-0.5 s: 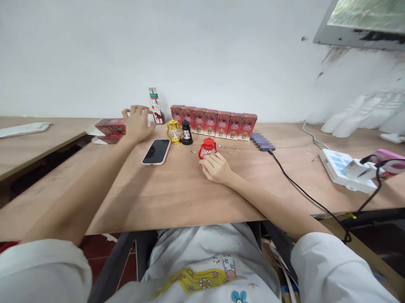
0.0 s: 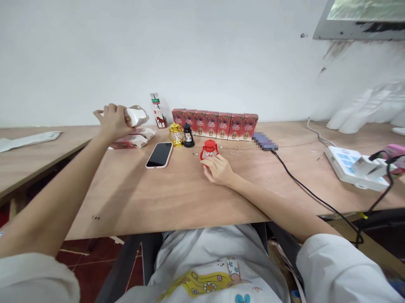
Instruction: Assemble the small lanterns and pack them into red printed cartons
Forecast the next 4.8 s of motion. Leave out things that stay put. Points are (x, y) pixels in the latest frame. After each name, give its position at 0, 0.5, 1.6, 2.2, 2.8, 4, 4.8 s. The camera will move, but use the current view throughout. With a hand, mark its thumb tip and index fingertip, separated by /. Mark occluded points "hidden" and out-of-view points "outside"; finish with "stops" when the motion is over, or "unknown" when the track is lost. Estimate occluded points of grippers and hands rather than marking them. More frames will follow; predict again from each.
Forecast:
red printed carton: (125, 118) (189, 148) (185, 159) (186, 160) (185, 160) (184, 164) (185, 164)
left hand: (148, 121)/(129, 109) (198, 158)/(190, 146) (196, 171)/(194, 150) (197, 169)/(192, 159) (193, 167)/(195, 154) (197, 171)/(198, 161) (202, 175)/(199, 160)
right hand: (205, 167)/(200, 163) (199, 167)/(210, 148) (206, 161)/(201, 158) (206, 158)/(207, 152) (211, 156)/(206, 154) (197, 167)/(204, 158) (197, 170)/(197, 157)

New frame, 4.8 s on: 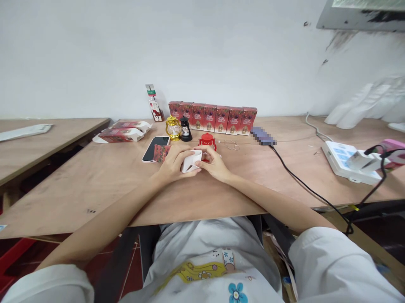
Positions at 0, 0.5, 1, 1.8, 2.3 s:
red printed carton: (180, 157) (182, 156) (187, 154) (193, 142) (194, 142)
left hand: (199, 169)/(196, 154) (197, 166)/(192, 150) (191, 161)/(193, 139) (190, 150)/(187, 130) (189, 151)/(190, 134)
right hand: (193, 164)/(193, 151) (194, 162)/(192, 150) (197, 160)/(194, 147) (199, 156)/(200, 143) (198, 154)/(200, 143)

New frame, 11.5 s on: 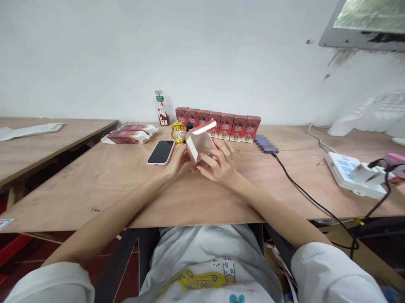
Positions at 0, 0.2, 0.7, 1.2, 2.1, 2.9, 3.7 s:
red mini lantern: hidden (217, 144) (217, 144) (230, 129) (206, 144) hidden hidden
red printed carton: (201, 147) (198, 158) (198, 162) (201, 161) (205, 162) (205, 162) (205, 165)
left hand: (187, 146)/(202, 149) (200, 167)/(198, 140) (198, 170)/(197, 139) (204, 171)/(189, 142) (207, 173)/(194, 147) (205, 172)/(203, 149) (206, 175)/(200, 145)
right hand: (196, 169)/(195, 156) (198, 166)/(196, 151) (213, 153)/(222, 129) (232, 128)/(241, 112) (201, 149)/(205, 140) (211, 140)/(207, 132) (211, 147)/(202, 144)

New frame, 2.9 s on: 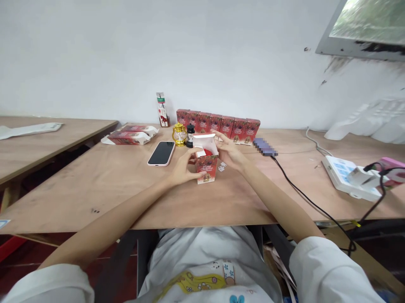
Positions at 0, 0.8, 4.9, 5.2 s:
red printed carton: (206, 163) (206, 167) (171, 119) (171, 119)
left hand: (206, 174)/(204, 151) (207, 177)/(202, 147) (197, 141)/(195, 141) (195, 138)/(193, 139)
right hand: (212, 142)/(208, 134) (213, 149)/(204, 146) unknown

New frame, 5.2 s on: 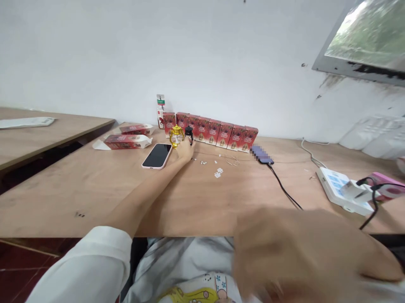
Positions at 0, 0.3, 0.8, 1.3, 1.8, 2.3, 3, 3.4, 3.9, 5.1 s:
black mini lantern: (189, 136) (189, 136) (183, 146) (212, 164) (218, 156) (213, 158) (213, 161) (215, 160) (210, 159) (214, 162)
left hand: (193, 141)/(191, 142) (190, 142)/(187, 140) (173, 147)/(178, 149) (201, 155)/(201, 167) (196, 160)/(196, 159) (190, 158)/(191, 160) (208, 157)/(207, 154) (207, 157)/(206, 155) (206, 156)/(205, 153) (191, 158)/(190, 156)
right hand: (239, 270)/(230, 264) (220, 177)/(220, 165) (209, 168)/(211, 159) (212, 164)/(211, 154) (210, 160)/(216, 155) (211, 164)/(216, 156) (214, 163)/(214, 154) (214, 160)/(220, 154) (210, 167)/(214, 147) (213, 163)/(215, 154)

